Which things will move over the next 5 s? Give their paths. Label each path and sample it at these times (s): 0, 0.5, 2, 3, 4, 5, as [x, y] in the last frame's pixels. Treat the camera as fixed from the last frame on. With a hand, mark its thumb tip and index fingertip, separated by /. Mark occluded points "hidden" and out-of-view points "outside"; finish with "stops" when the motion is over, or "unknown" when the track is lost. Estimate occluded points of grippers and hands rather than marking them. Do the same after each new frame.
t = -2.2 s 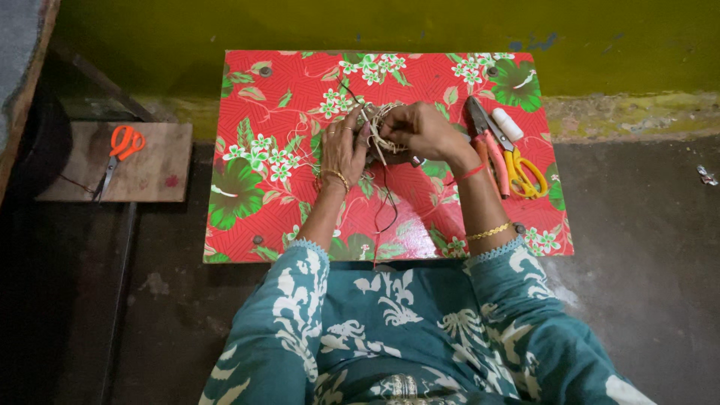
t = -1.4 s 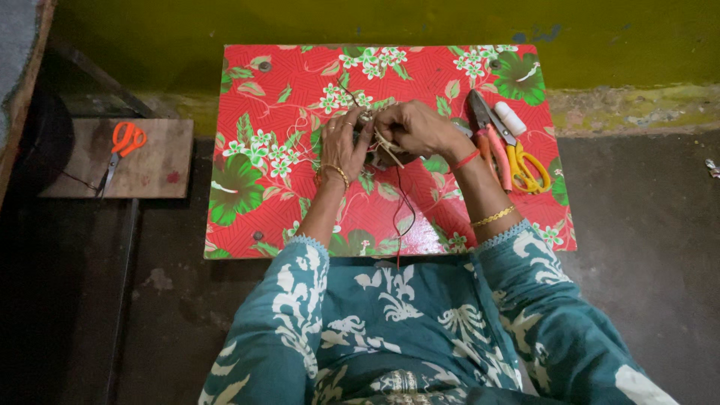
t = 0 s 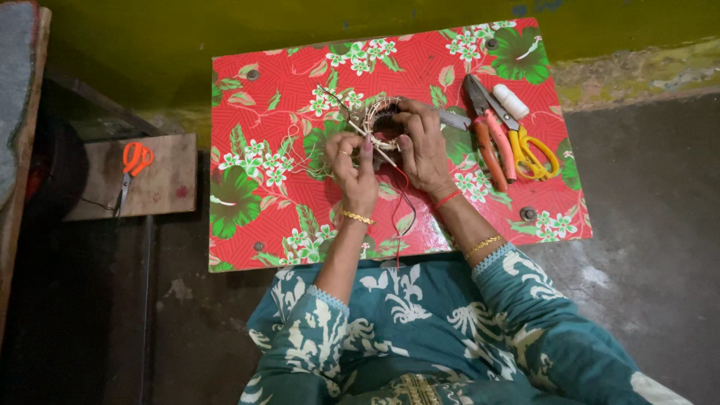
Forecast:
left hand: [370, 141]/[364, 148] [371, 144]/[363, 152] [369, 149]/[373, 127] [363, 144]/[366, 134] stops
right hand: [399, 133]/[397, 116] [398, 134]/[398, 119] [396, 133]/[396, 119] [394, 132]/[395, 119] [393, 132]/[394, 118] [381, 134]/[378, 108]

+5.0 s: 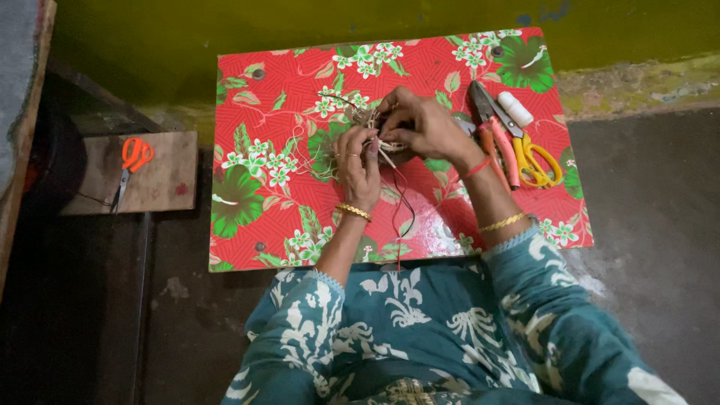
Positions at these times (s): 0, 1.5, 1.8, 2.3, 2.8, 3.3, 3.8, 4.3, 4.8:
yellow-handled scissors: [523, 145] [523, 145] [523, 145] [523, 145] [523, 145] [523, 145] [498, 140] [501, 153] [504, 160]
red-handled pliers: [489, 121] [489, 121] [489, 121] [489, 121] [488, 119] [460, 128] [451, 131] stops
right hand: [388, 136]/[385, 110] [383, 135]/[383, 120] [381, 134]/[381, 119] [375, 133]/[379, 120] [460, 139]/[488, 122] [462, 129]/[483, 112] [483, 129]/[501, 113] [494, 179]/[505, 155] [504, 184]/[525, 157]

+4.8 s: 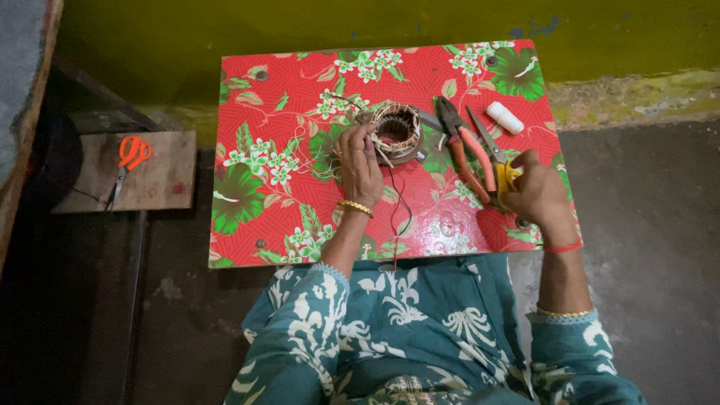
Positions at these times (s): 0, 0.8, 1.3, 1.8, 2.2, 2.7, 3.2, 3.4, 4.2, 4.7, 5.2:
yellow-handled scissors: [502, 163] [462, 176] [454, 178] [457, 177] [452, 179] [447, 181] [443, 182] [440, 176] [452, 172] [452, 167] [466, 120]
right hand: [502, 186]/[521, 160] [481, 226]/[477, 178] [472, 228]/[469, 181] [474, 225]/[472, 180] [471, 227]/[467, 180] [466, 227]/[462, 184] [462, 217]/[460, 183] [457, 208]/[458, 181] [470, 211]/[468, 166] [475, 211]/[462, 171] [469, 146]/[483, 122]

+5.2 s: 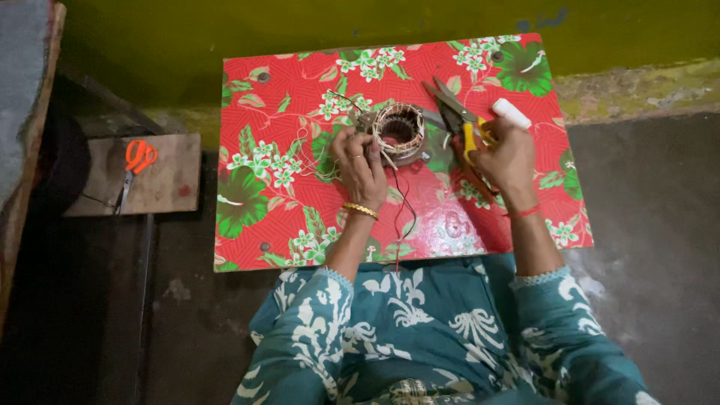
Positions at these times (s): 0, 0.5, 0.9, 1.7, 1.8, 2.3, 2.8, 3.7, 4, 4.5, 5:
yellow-handled scissors: [467, 121] [447, 124] [443, 131] stops
right hand: [472, 147]/[485, 122] [446, 138]/[447, 126] [388, 141]/[386, 117] [381, 148]/[390, 131] [381, 146]/[392, 130] [391, 143]/[386, 126] [383, 149]/[389, 130] [386, 140]/[395, 124] [388, 143]/[391, 119] [389, 148]/[388, 136] [389, 142]/[389, 123]

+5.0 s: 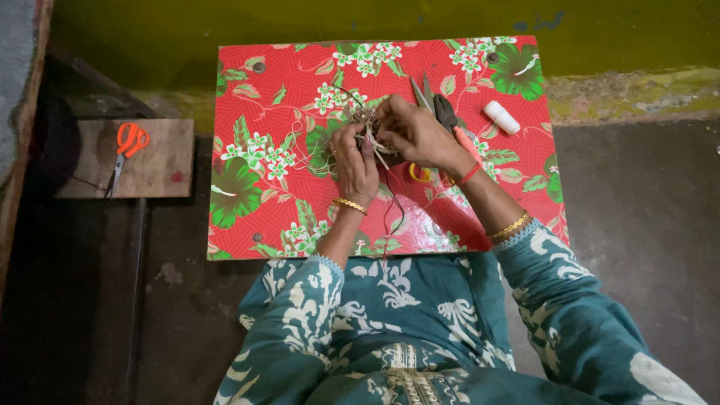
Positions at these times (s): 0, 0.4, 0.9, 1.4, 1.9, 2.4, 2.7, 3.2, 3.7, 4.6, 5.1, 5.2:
loose off-white thread: [309, 154] [309, 154] [309, 154] [308, 154] [306, 155] [309, 157] [317, 164] [349, 157] [354, 161] stops
left hand: [369, 138]/[359, 126] [369, 137]/[359, 125] [370, 140]/[359, 126] [369, 139]/[358, 126] [368, 137]/[358, 126] [357, 133]/[341, 126] [358, 145]/[351, 142] [343, 147]/[348, 153] [332, 140]/[342, 148] [322, 125]/[329, 129] [319, 117]/[324, 124] [315, 115]/[318, 123]
right hand: [383, 136]/[383, 118] [382, 137]/[390, 119] [382, 139]/[382, 120] [389, 124]/[392, 109] [387, 112]/[396, 103] [379, 124]/[384, 115] [374, 119]/[380, 112] [378, 123]/[378, 110] [373, 117]/[372, 107] [384, 138]/[379, 123] [381, 130]/[374, 111] [381, 138]/[371, 123]

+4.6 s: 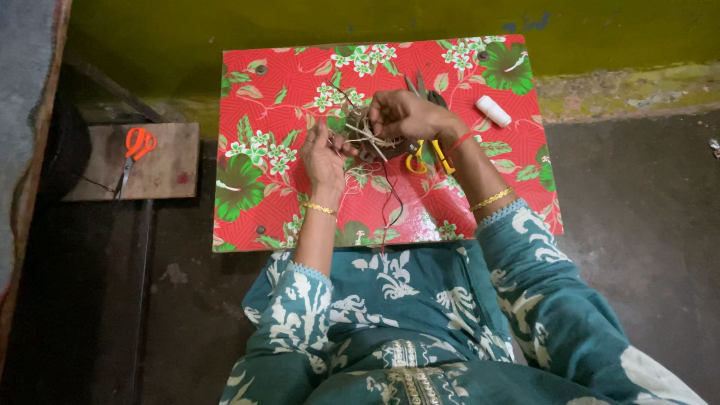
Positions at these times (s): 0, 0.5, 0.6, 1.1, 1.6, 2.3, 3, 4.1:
left hand: [319, 125]/[326, 130] [315, 118]/[320, 125] [311, 116]/[315, 123] [366, 139]/[355, 131] [340, 147]/[341, 149] [333, 137]/[322, 130] [330, 127]/[325, 132] [334, 134]/[328, 136]
right hand: [379, 136]/[374, 122] [376, 128]/[368, 110] [375, 137]/[366, 122] [375, 114]/[382, 108] [378, 127]/[374, 111] [380, 128]/[378, 115] [377, 131]/[380, 121] [379, 135]/[379, 125]

